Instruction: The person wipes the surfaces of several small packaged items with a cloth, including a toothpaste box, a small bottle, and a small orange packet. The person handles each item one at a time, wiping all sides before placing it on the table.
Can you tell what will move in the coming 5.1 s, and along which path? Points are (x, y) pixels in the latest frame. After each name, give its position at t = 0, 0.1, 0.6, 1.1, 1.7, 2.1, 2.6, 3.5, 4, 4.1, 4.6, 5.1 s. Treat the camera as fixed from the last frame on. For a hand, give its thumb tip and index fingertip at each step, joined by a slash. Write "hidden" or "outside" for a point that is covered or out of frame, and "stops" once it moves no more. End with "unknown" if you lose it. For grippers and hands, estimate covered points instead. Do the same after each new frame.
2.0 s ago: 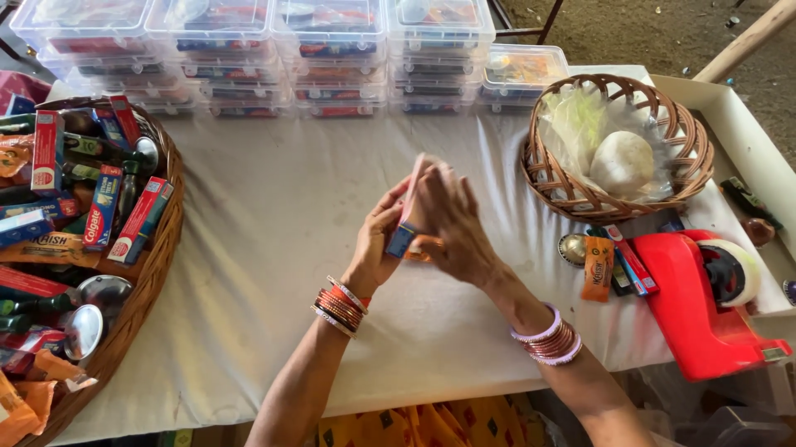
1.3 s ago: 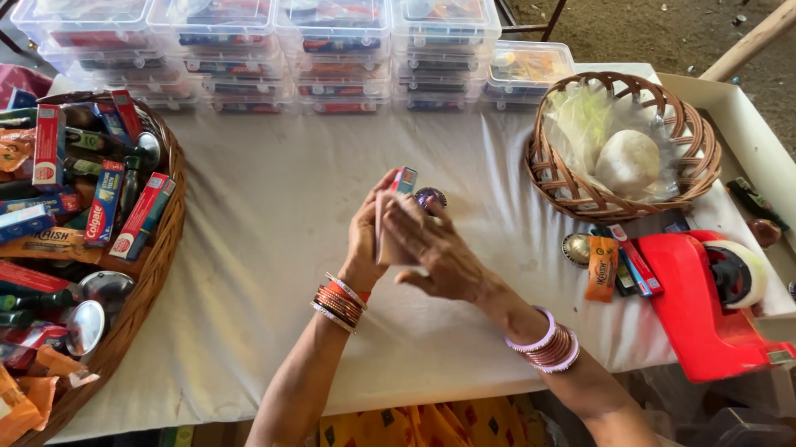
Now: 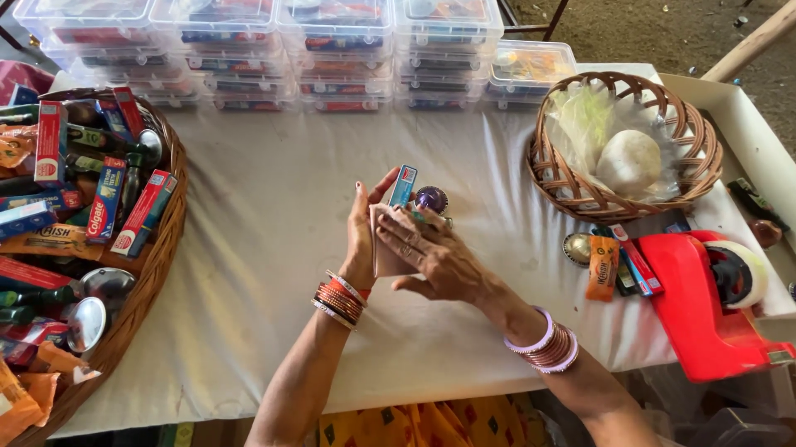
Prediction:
blue Colgate toothpaste box: (398, 194) (390, 234) (405, 197) (398, 191) (393, 192) (406, 229) (408, 230) (388, 194) (410, 223) (417, 227) (408, 219) (379, 195)
pink cloth: (387, 246) (401, 210) (384, 252) (385, 242) (385, 242) (431, 184) (436, 182) (380, 248) (440, 197) (450, 193) (449, 196) (421, 219)
left hand: (357, 181)/(399, 169) (365, 183)/(407, 173) (388, 192)/(406, 176) (383, 191)/(402, 180) (378, 195)/(393, 181) (406, 198)/(423, 186) (405, 197)/(422, 202) (373, 192)/(387, 181) (406, 201)/(422, 190) (412, 206)/(428, 198) (402, 195)/(415, 190) (368, 183)/(382, 175)
right hand: (389, 290)/(381, 228) (401, 259)/(403, 201) (388, 304)/(380, 235) (390, 300)/(383, 225) (387, 299)/(384, 225) (424, 238)/(434, 176) (428, 233)/(444, 167) (386, 304)/(376, 229) (436, 217)/(435, 183) (453, 198)/(427, 187) (455, 204)/(443, 189) (432, 222)/(419, 229)

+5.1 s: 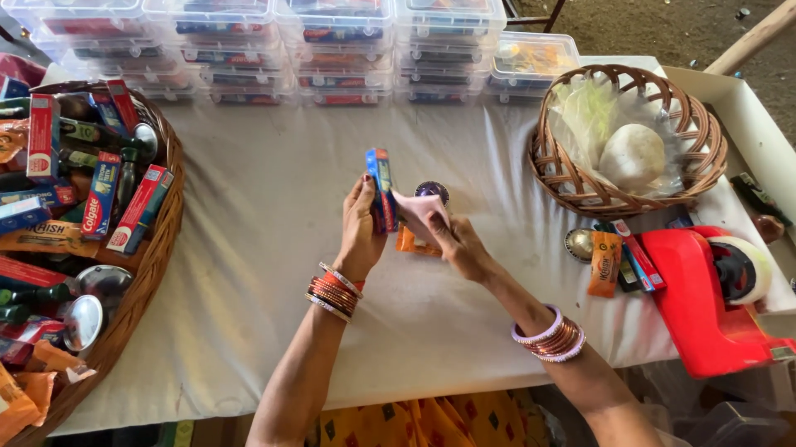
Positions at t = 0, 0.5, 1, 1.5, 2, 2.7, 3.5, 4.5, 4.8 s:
blue Colgate toothpaste box: (381, 190) (406, 182) (340, 160) (307, 205) stops
pink cloth: (422, 215) (434, 215) (480, 177) (478, 181) (481, 181) (392, 216) (407, 196) (379, 230) (438, 172)
small green bottle: (441, 220) (441, 220) (441, 220) (441, 220) (447, 236) (398, 207) (402, 222) (399, 189) (426, 208)
small orange packet: (419, 243) (419, 243) (419, 243) (419, 243) (452, 264) (440, 265) (430, 266) stops
left hand: (369, 178)/(383, 170) (393, 187)/(391, 165) (346, 168)/(330, 145) (383, 197)/(391, 179) (446, 249)/(437, 226) (389, 190)/(415, 182) (370, 186)/(412, 175) (354, 180)/(392, 161) (408, 195)/(427, 171)
right hand: (433, 218)/(420, 225) (460, 186)/(419, 188) (511, 163)/(475, 157) (507, 166)/(477, 160) (511, 169)/(479, 161) (400, 250)/(388, 201) (415, 224)/(407, 183) (386, 268)/(375, 216) (441, 203)/(442, 159)

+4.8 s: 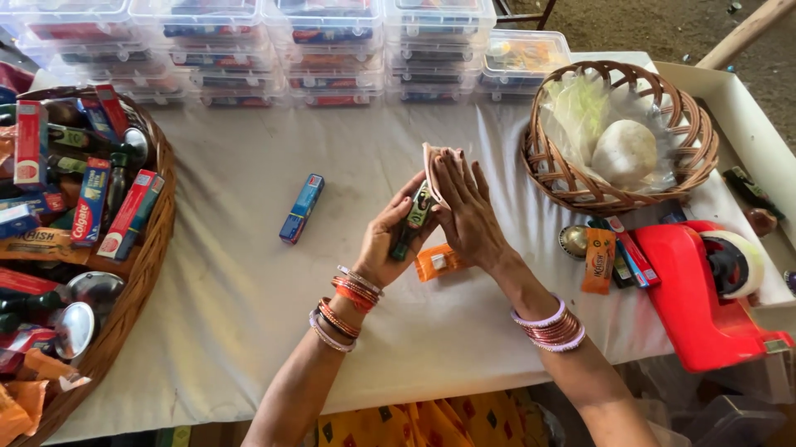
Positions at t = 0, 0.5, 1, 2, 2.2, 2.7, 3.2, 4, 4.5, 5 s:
pink cloth: (433, 174) (407, 187) (384, 218) (397, 205) (385, 218) (388, 218) (405, 196) (383, 227) (390, 213) (419, 182)
small green bottle: (414, 215) (400, 224) (394, 207) (398, 231) (395, 214) (415, 188) (400, 225) (394, 187) (400, 188) (403, 217)
left hand: (403, 197)/(422, 173) (391, 193)/(410, 174) (383, 190)/(401, 166) (387, 191)/(407, 177) (384, 192)/(396, 172) (383, 194)/(413, 190) (383, 189)/(413, 175) (347, 185)/(392, 167) (368, 182)/(405, 170) (395, 204)/(417, 187)
right hand: (436, 204)/(436, 160) (416, 220)/(411, 177) (400, 252)/(386, 206) (401, 243)/(402, 189) (393, 256)/(386, 205) (394, 259)/(384, 211) (415, 228)/(409, 186) (390, 258)/(375, 214) (401, 247)/(391, 205) (424, 214)/(421, 173)

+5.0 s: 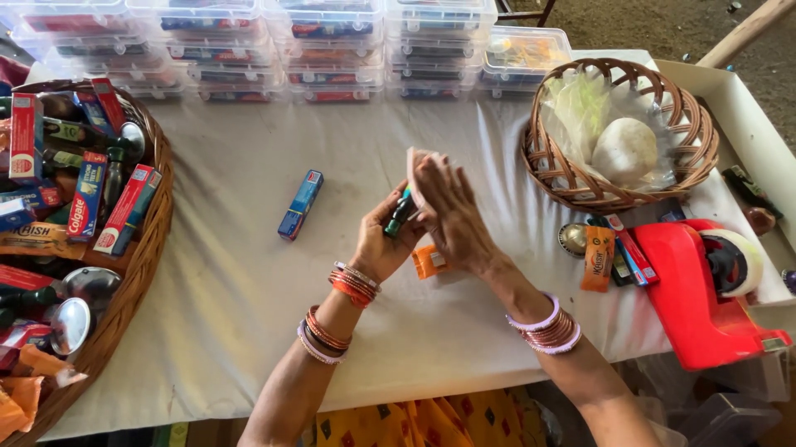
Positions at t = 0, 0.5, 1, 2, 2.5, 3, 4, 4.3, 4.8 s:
pink cloth: (418, 176) (424, 172) (390, 204) (396, 222) (428, 209) (458, 203) (459, 219) (471, 225) (468, 229)
small green bottle: (402, 211) (403, 209) (402, 176) (396, 179) (398, 173) (414, 191) (437, 208) (446, 222) (440, 230)
left hand: (393, 198)/(416, 181) (398, 196)/(424, 180) (382, 189)/(416, 176) (377, 186)/(407, 166) (406, 193)/(402, 176) (416, 196)/(409, 177) (424, 203)/(421, 209) (440, 240)/(458, 226) (447, 243)/(445, 232)
right hand: (423, 209)/(420, 167) (422, 206)/(424, 158) (400, 235)/(387, 195) (394, 250)/(386, 212) (428, 213)/(441, 182) (449, 208)/(470, 190) (473, 180)/(470, 188) (467, 180)/(455, 199) (485, 196)/(478, 200)

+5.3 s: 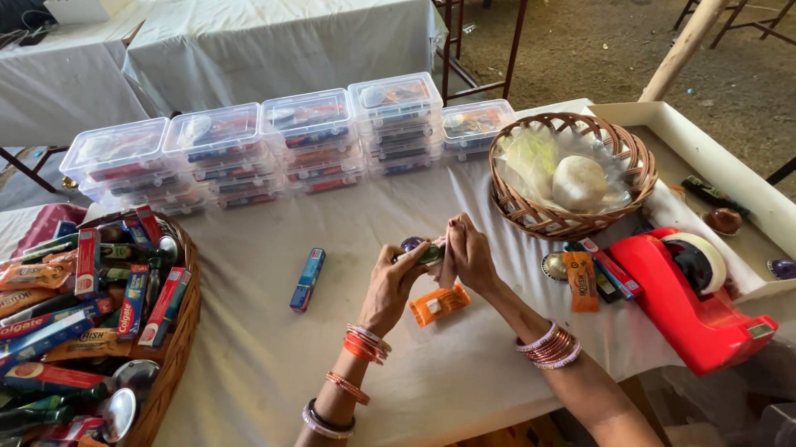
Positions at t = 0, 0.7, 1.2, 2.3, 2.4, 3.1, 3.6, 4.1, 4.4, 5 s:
pink cloth: (446, 261) (499, 249) stops
small green bottle: (422, 255) (411, 250) (408, 248) (418, 261) (422, 257) (426, 266) stops
strip of clear tape: hidden hidden hidden hidden hidden hidden (770, 295) (775, 299) (777, 302) (791, 324)
left hand: (428, 267)/(429, 242) (409, 259)/(404, 237) (406, 258)/(399, 238) (406, 257)/(410, 258) (411, 255)/(414, 257) (416, 262)/(418, 263) stops
right hand: (455, 224)/(450, 233) (428, 248)/(427, 223) (418, 255)/(414, 236) (433, 243)/(424, 221) (471, 225)/(460, 206) outside (789, 323)/(777, 309) outside/(788, 314) outside outside

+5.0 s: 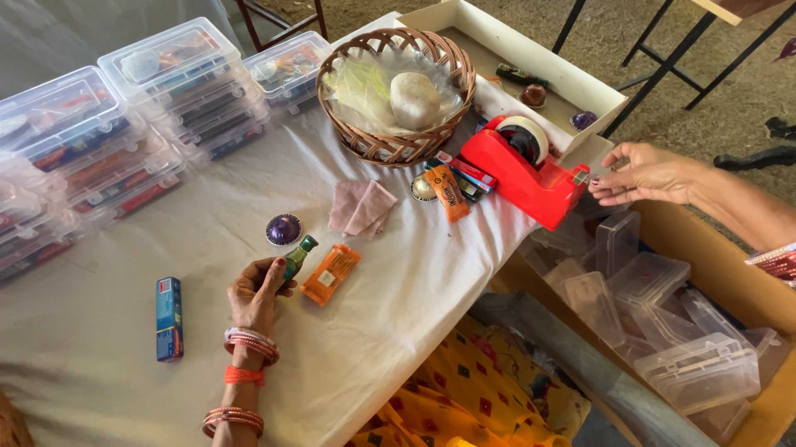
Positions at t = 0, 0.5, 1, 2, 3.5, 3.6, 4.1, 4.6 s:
strip of clear tape: (585, 178) (589, 185) (585, 198) (261, 264) (277, 252) (265, 259) stops
right hand: (599, 181)/(600, 166) (595, 185)/(593, 174) (584, 205)/(580, 197) (268, 263)/(238, 259) (272, 247)/(268, 243) (277, 256)/(247, 247) (280, 261)/(254, 246) (283, 259)/(254, 251)

